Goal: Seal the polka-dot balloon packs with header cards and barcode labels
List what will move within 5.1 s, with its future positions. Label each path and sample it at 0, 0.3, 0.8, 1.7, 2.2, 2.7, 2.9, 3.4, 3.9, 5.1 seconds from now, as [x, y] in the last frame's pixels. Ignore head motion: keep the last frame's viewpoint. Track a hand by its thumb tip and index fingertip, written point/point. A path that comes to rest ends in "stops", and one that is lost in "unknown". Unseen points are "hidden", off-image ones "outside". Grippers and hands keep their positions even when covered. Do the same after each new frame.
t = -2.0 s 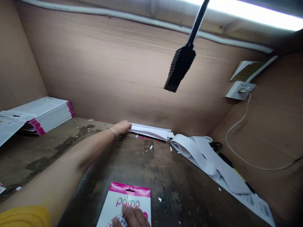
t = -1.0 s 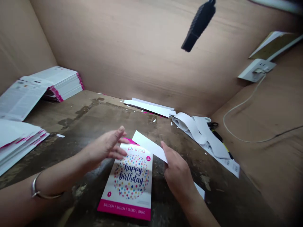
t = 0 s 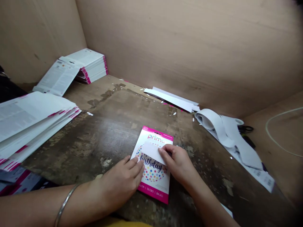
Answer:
bundle of polka-dot balloon packs: [151, 163] [151, 163] [151, 163] [151, 163] [158, 168] [165, 166] [160, 170] [154, 167] [154, 167] [152, 162]
white paper strip: [156, 152] [150, 153] [187, 173] [182, 169] [157, 163] [164, 159] [158, 160] [152, 157] [152, 156] [146, 151]
left hand: [139, 178]/[144, 171] [140, 176]/[144, 169] [140, 176]/[144, 170] [156, 150]/[150, 142] [154, 158]/[148, 142] [142, 145]/[151, 150] [146, 153]/[151, 158] [137, 152]/[138, 152] [137, 149]/[137, 150] [142, 153]/[143, 153]
right hand: [158, 150]/[161, 159] [154, 150]/[157, 159] [156, 166]/[152, 155] [161, 175]/[158, 162] [179, 170]/[174, 158] [183, 169]/[175, 157] [180, 170]/[170, 157] [168, 166]/[162, 157] [168, 164]/[162, 159] [137, 177]/[143, 153]

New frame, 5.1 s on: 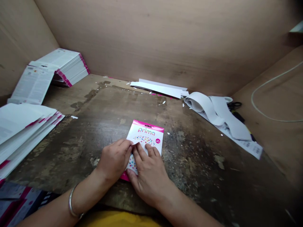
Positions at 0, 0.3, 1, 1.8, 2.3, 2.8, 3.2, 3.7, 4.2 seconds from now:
white paper strip: [136, 143] [137, 144] [137, 144] [142, 149] stops
barcode label: hidden hidden hidden outside outside [207, 192] [139, 146] [139, 147] [141, 148]
right hand: [127, 169]/[133, 146] [139, 172]/[137, 149] [135, 173]/[133, 150] [249, 184]/[236, 177] outside unknown

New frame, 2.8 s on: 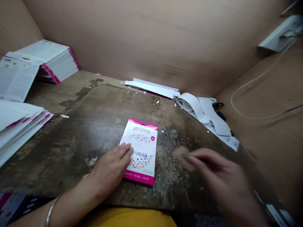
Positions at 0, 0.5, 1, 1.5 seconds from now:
barcode label: [197, 182] [135, 144] [135, 144] [137, 146]

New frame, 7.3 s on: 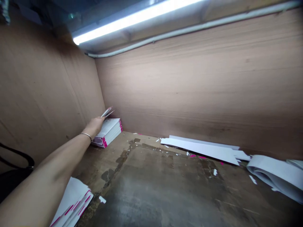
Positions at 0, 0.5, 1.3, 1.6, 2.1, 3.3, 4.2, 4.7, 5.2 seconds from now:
bundle of polka-dot balloon packs: [106, 114] outside hidden outside hidden outside stops
white paper strip: hidden hidden hidden hidden hidden hidden [205, 150] [207, 151] [262, 216]
left hand: [104, 122]/[107, 117] outside unknown

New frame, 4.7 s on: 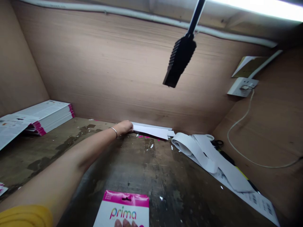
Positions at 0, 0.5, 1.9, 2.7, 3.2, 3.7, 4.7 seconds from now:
bundle of polka-dot balloon packs: [122, 218] [122, 218] [122, 218] [122, 218] [122, 218] outside outside
white paper strip: [150, 131] [159, 162] outside outside outside outside outside
left hand: [134, 131]/[133, 129] [144, 155]/[144, 156] outside outside outside outside outside

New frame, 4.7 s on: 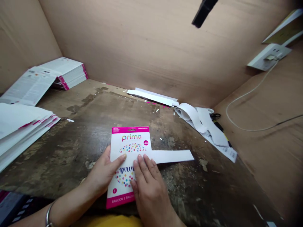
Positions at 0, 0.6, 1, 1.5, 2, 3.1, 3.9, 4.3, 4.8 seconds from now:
bundle of polka-dot balloon packs: [130, 166] [131, 168] [135, 165] [139, 166] [139, 162] stops
white paper strip: [156, 157] [132, 163] [137, 161] [136, 156] [137, 153] [134, 153] [128, 147] [132, 150] [136, 157]
left hand: [131, 154]/[125, 145] [127, 158]/[121, 146] [124, 153]/[122, 143] [120, 153]/[121, 154] [123, 146]/[124, 151] [128, 156]/[132, 155] [126, 150]/[125, 153] [128, 150]/[127, 153] [129, 158]/[128, 160]
right hand: [136, 180]/[134, 163] [148, 161]/[142, 152] [150, 163]/[145, 152] [150, 163]/[147, 154] [147, 159]/[146, 152] [125, 182]/[130, 158] [110, 179]/[123, 152] [115, 187]/[120, 159] [129, 192]/[128, 170]

